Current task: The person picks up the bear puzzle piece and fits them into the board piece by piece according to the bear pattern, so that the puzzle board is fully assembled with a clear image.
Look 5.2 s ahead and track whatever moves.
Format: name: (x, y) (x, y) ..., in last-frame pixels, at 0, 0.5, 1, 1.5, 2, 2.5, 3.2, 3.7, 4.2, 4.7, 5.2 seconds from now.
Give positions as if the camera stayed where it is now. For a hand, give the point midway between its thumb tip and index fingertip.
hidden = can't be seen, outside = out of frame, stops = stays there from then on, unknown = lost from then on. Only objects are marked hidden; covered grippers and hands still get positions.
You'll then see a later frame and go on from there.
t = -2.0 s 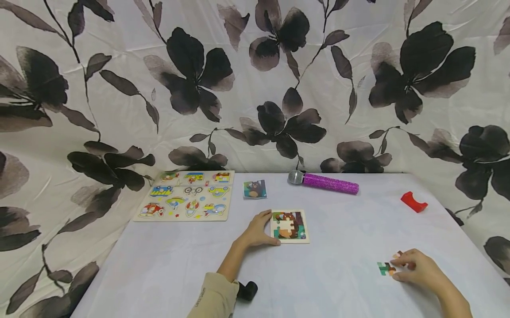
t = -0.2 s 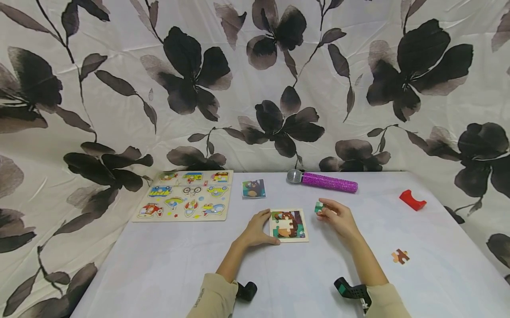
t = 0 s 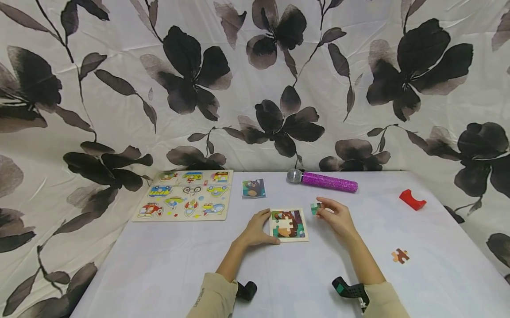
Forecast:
green and brown jigsaw piece: (316, 208) (312, 203) (303, 204) (287, 213) (277, 218) (275, 222) stops
right hand: (310, 204) (305, 200) (296, 200) (280, 208) (270, 216) (267, 220) stops

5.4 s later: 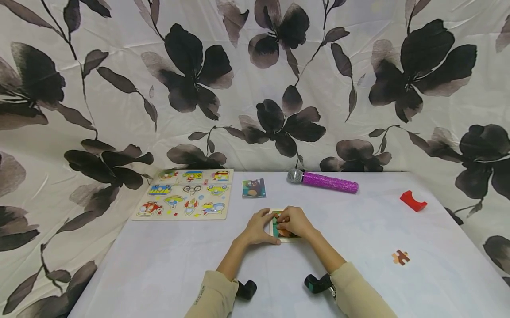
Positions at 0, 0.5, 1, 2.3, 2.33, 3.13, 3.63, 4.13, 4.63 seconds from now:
brown and orange jigsaw piece: (401, 257) (401, 257) (401, 257) (401, 257) (401, 257) (393, 245) (365, 220) (334, 202) (324, 200)
right hand: (269, 224) (272, 224) (272, 227) (398, 245) (398, 246) (387, 239) (358, 212) (330, 200) (313, 200)

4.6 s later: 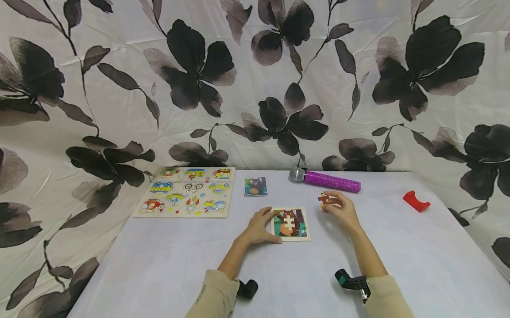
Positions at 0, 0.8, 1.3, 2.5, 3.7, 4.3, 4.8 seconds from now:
brown and orange jigsaw piece: (326, 200) (298, 211) (291, 217) stops
right hand: (315, 199) (292, 208) (283, 213) (280, 219) stops

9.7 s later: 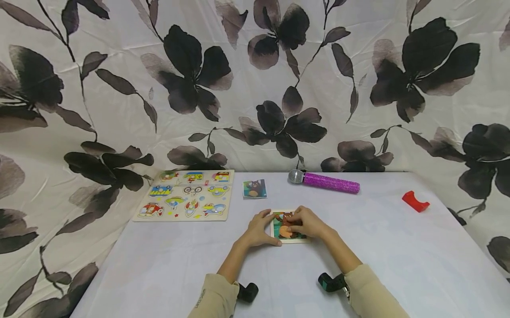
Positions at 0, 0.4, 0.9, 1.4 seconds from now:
right hand: (280, 223) (284, 227) (288, 235) (293, 241)

